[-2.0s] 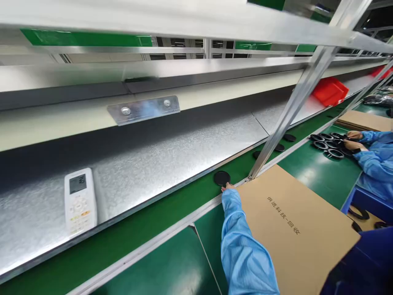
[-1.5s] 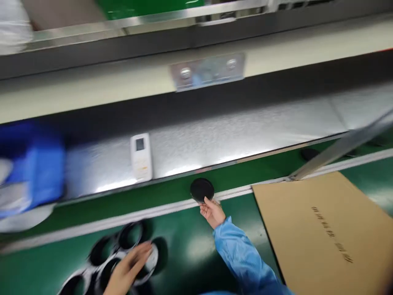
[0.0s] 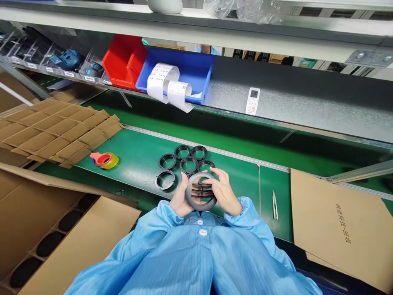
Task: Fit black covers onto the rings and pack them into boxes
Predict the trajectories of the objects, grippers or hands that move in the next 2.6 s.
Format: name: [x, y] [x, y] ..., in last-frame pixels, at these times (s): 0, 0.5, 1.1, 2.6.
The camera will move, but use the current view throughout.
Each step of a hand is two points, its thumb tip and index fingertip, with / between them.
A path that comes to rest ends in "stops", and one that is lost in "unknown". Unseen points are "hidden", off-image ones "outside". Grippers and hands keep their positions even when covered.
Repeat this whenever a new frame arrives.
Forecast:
round black vent cover: [201, 191] [189, 198] [183, 195] [208, 169]
left hand: [185, 173]/[206, 173] [171, 182]/[194, 181] [170, 183]/[188, 185] [168, 189]/[173, 190]
right hand: [213, 185]/[202, 183] [200, 189]/[190, 190] [190, 201]/[184, 189] [204, 171]/[213, 160]

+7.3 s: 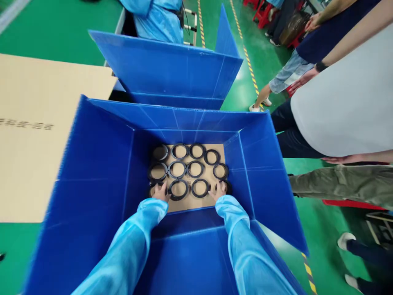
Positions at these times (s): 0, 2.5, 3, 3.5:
bunch of black rings: [210, 180] outside outside outside
right hand: [211, 193]/[217, 181] outside unknown

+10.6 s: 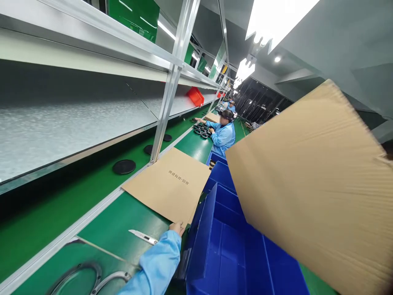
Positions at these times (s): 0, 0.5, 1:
brown cardboard sheet: hidden [209, 155] [173, 175]
left hand: [183, 216]/[184, 218] [186, 217]/[186, 223] [176, 229]/[178, 226]

